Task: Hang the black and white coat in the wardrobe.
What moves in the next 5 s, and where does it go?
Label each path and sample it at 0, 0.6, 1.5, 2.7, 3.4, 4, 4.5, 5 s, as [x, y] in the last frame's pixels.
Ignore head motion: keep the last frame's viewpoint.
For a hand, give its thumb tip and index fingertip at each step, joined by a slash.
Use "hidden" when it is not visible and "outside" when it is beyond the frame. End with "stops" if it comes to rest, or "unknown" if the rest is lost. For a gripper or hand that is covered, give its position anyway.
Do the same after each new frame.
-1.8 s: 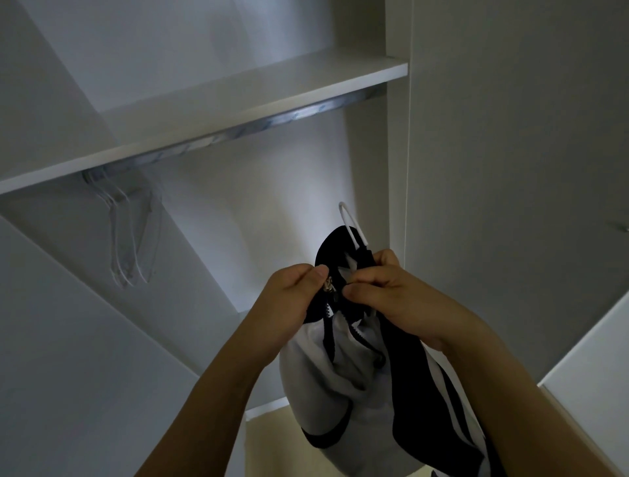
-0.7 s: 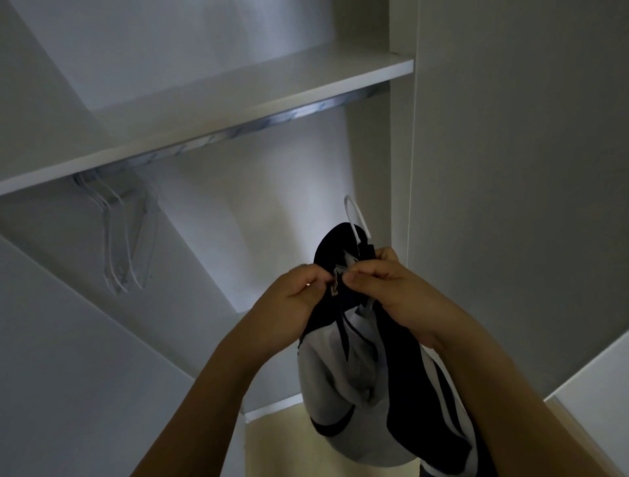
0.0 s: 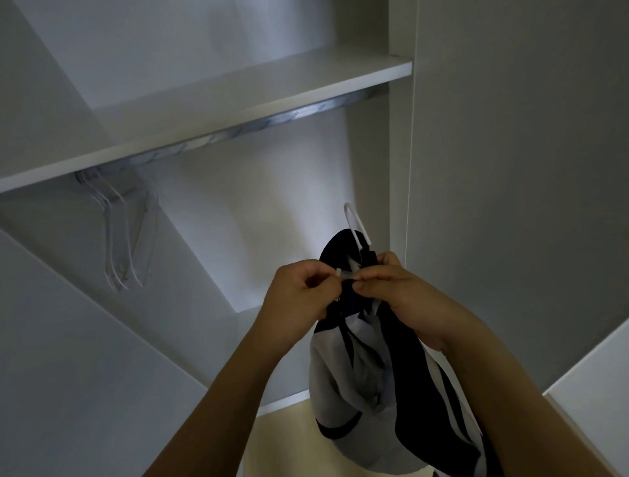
black and white jacket: [388, 379] [383, 339] [358, 348] [357, 349] [344, 344] [356, 337] [359, 302] [402, 277]
white wire hanger: [357, 231] [359, 177] [364, 230] [341, 229] [330, 227] [354, 216] [371, 166] [428, 113]
left hand: [334, 279]/[345, 284] [350, 325]/[358, 326] [306, 243]/[310, 242] [294, 243]/[297, 243] [280, 240]/[286, 242] [279, 247]/[283, 251] [229, 288]/[196, 276] [350, 304]/[335, 322]
right hand: [351, 282]/[346, 283] [338, 218]/[333, 222] [329, 283]/[333, 282] [324, 284]/[324, 283] [314, 285]/[314, 290] [334, 258]/[334, 269] [359, 215]/[355, 222] [388, 182]/[384, 190]

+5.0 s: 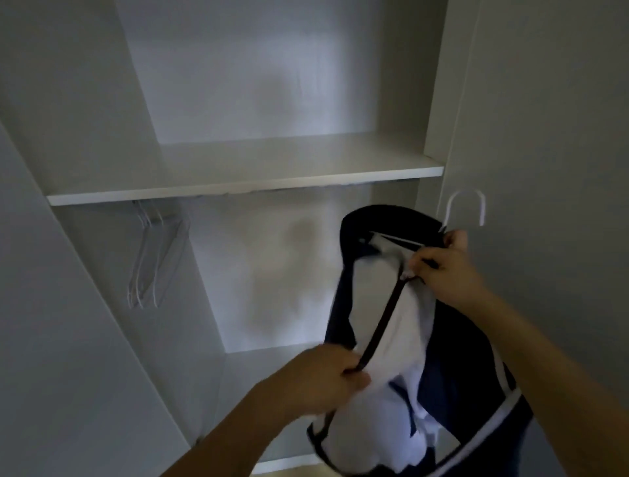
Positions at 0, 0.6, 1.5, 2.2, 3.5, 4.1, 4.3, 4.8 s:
black and white jacket: [418, 354] [396, 352] [378, 373] [364, 373] [296, 333] [341, 286] [343, 280] [344, 277]
white wire hanger: [457, 214] [430, 197] [394, 223] [365, 270] [322, 233] [330, 195] [330, 191] [336, 195]
left hand: [365, 370]/[348, 386] [358, 345]/[346, 373] [319, 285]/[320, 279] [333, 303]/[316, 319] [295, 299]/[293, 314] [326, 246]/[331, 251] [330, 244]/[334, 246] [342, 245]/[340, 249]
right hand: [414, 263]/[410, 270] [398, 247]/[394, 253] [374, 261]/[371, 273] [371, 250]/[368, 264] [309, 211]/[305, 209] [339, 212]/[334, 206] [337, 209]/[331, 201] [345, 220]/[346, 209]

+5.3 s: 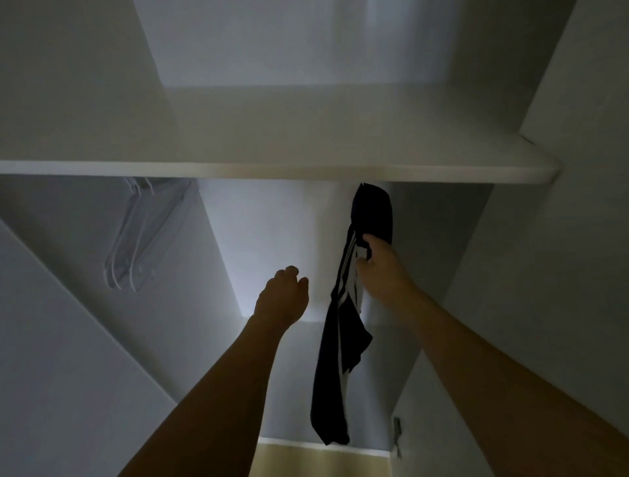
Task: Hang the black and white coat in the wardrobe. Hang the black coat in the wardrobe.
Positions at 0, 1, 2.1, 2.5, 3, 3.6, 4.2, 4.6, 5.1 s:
left hand: [303, 278]/[295, 271] [334, 281]/[346, 264] unknown
right hand: [358, 256]/[366, 233] [382, 320]/[405, 296] unknown

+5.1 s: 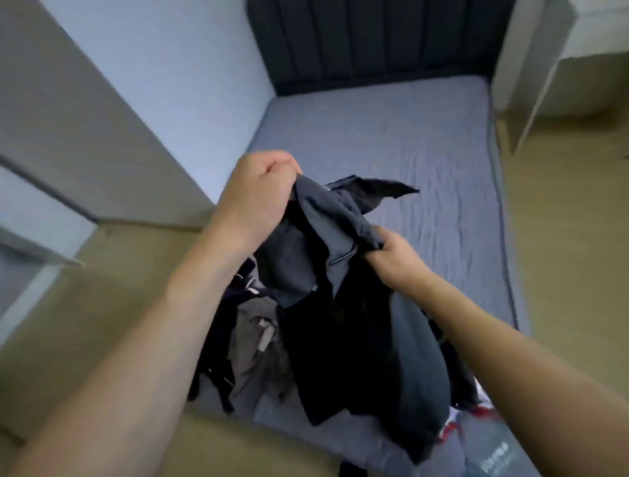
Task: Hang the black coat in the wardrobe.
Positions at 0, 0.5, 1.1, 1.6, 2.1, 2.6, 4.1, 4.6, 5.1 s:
black coat: [359, 315] [47, 315] outside outside outside outside outside outside outside
left hand: [290, 175]/[294, 190] outside outside outside outside outside outside outside outside
right hand: [368, 252]/[354, 243] outside outside outside outside outside outside outside outside

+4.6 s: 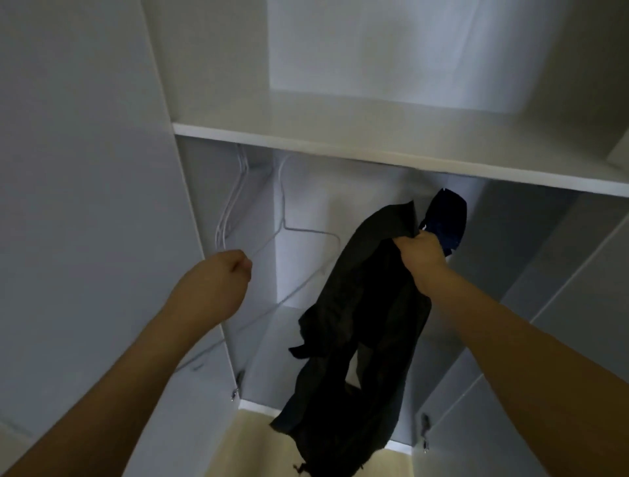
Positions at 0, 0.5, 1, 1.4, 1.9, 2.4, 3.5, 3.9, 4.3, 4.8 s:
black coat: [359, 339] [411, 380] [457, 396] [455, 434] [489, 430] [487, 426] [489, 453] [453, 447] [497, 461] [500, 425]
white wire hanger: [270, 270] [355, 353] [394, 370] [432, 325] [443, 263] [512, 279] [541, 341] [506, 312] [558, 254] outside
left hand: [241, 259]/[241, 280] [329, 298]/[326, 319] [344, 301]/[340, 336] [381, 311]/[383, 347] [307, 325]/[271, 287] [344, 334]/[351, 338] [366, 242]/[346, 245] [457, 230]/[483, 209] [446, 243]/[480, 232] [561, 163]/[571, 114]
right hand: [395, 239]/[399, 244] [439, 255]/[437, 250] [511, 254]/[507, 252] [480, 270]/[487, 291] [499, 226]/[502, 258] [595, 258]/[573, 273] outside [536, 310]/[527, 302] [558, 340]/[546, 324] [545, 245]/[535, 233]

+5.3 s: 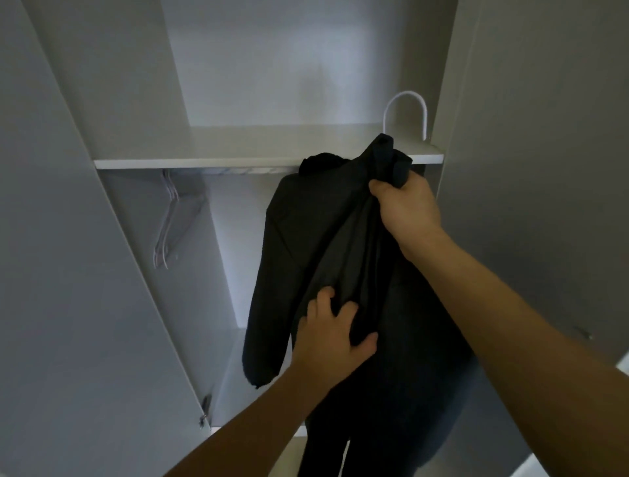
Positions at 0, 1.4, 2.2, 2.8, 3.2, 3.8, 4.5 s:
black coat: [364, 300] [345, 366] [335, 372] [338, 366] [339, 363] [376, 340] [367, 353]
white wire hanger: [398, 113] [394, 240] [404, 266] [376, 262] [386, 250] [456, 221] [495, 281]
left hand: [375, 333]/[355, 303] [328, 281]/[316, 285] [330, 317]/[357, 300] [317, 276]/[318, 271] [314, 287]/[313, 281] [332, 344]/[320, 324] [271, 296]/[278, 283]
right hand: [373, 178]/[373, 182] [339, 323]/[357, 257] [375, 313]/[370, 280] [344, 321]/[347, 288] [344, 293]/[349, 292] [427, 250]/[412, 240] [444, 290]/[446, 294]

